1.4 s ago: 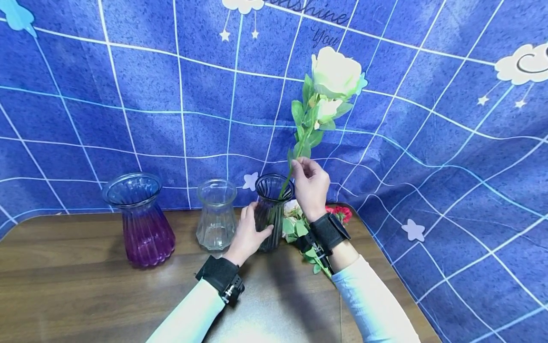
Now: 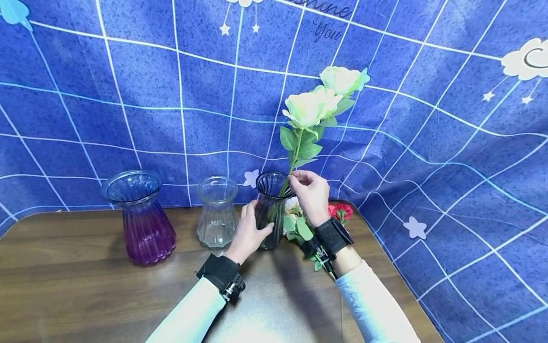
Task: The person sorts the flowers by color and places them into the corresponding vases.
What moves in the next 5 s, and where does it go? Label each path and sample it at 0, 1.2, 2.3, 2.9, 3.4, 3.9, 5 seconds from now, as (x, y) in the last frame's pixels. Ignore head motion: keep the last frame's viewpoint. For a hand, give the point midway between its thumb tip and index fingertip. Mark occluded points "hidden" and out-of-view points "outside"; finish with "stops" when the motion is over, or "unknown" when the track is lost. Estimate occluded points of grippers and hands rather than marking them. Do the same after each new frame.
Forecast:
red carnation: (342, 217) (342, 217) (342, 217) (342, 217) (342, 217) (342, 239) (366, 233)
right hand: (284, 175) (328, 228) (336, 256) (341, 263) (339, 262) (337, 261) (361, 249)

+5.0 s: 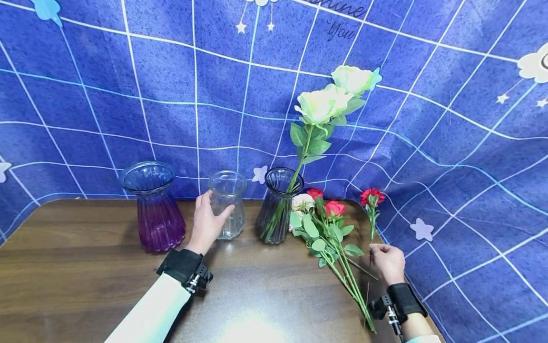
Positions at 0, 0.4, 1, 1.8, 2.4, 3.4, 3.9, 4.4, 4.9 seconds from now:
red carnation: (372, 231) (370, 219) (370, 190) (322, 133) (295, 89) (275, 83) (268, 94) (263, 123) (250, 135)
right hand: (366, 247) (362, 239) (357, 219) (306, 175) (276, 133) (256, 125) (250, 132) (245, 156) (236, 168)

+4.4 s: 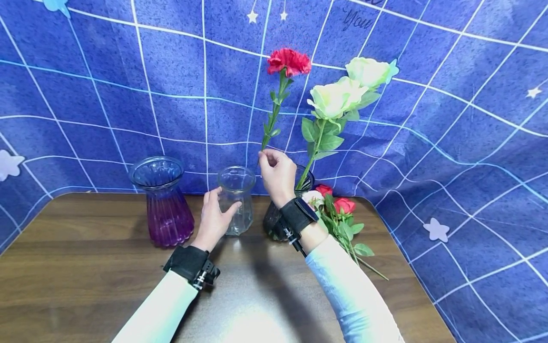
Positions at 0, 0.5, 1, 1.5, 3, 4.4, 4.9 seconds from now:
red carnation: (274, 118) (259, 130) (252, 147) (268, 153) (276, 148) stops
red rose with light green leaves: (346, 231) (346, 231) (346, 231) (346, 231) (346, 231) (349, 231) (367, 219)
right hand: (254, 152) (245, 165) (246, 179) (242, 180) (349, 240) (353, 259) (364, 244)

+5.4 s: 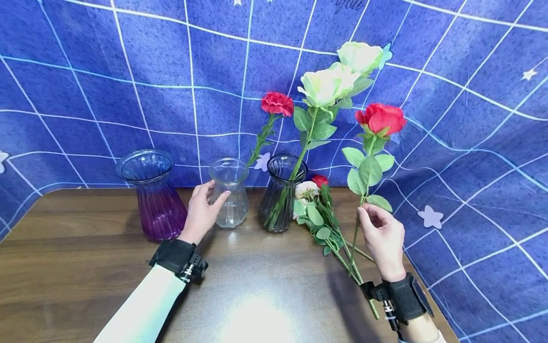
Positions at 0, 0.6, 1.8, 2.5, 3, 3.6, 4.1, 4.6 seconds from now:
red rose with light green leaves: (367, 176) (321, 136) (270, 82) (265, 104) (255, 121) (246, 130) (245, 139) (244, 142)
right hand: (354, 209) (309, 177) (254, 117) (247, 135) (238, 151) (233, 162) (233, 170) (232, 172)

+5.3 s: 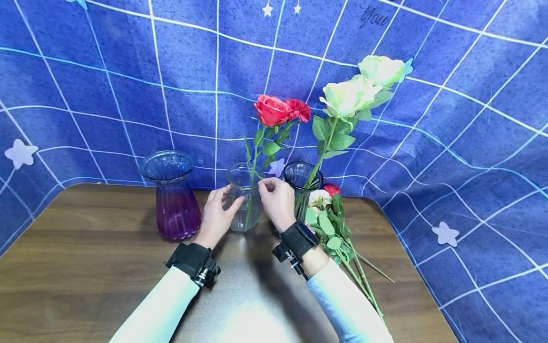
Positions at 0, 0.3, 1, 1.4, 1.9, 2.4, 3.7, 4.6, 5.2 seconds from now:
red rose with dark green leaves: (342, 222) (342, 222) (342, 222) (342, 222) (350, 224) (353, 223) (397, 170) (320, 84) (292, 60)
right hand: (254, 183) (260, 194) (342, 232) (350, 248) (349, 249) (350, 245) (364, 205) (295, 137) (271, 106)

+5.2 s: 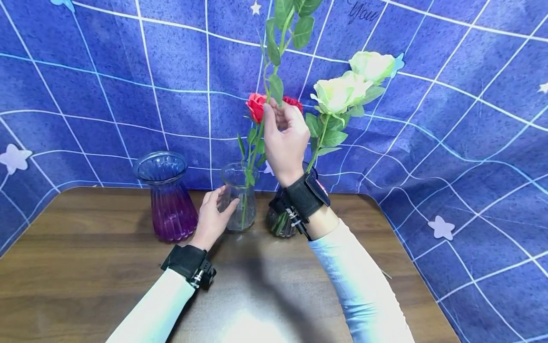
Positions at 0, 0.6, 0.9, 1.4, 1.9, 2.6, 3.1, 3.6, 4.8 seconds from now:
red rose with dark green leaves: (278, 57) (266, 72) (261, 96) (255, 127) (250, 137) stops
left hand: (226, 193) (226, 194) (225, 194) (225, 194) (225, 194) (225, 195) (222, 197) (205, 201) (158, 205)
right hand: (261, 104) (251, 114) (247, 132) (241, 158) (242, 174) (246, 178) (252, 192) (297, 218) (342, 266)

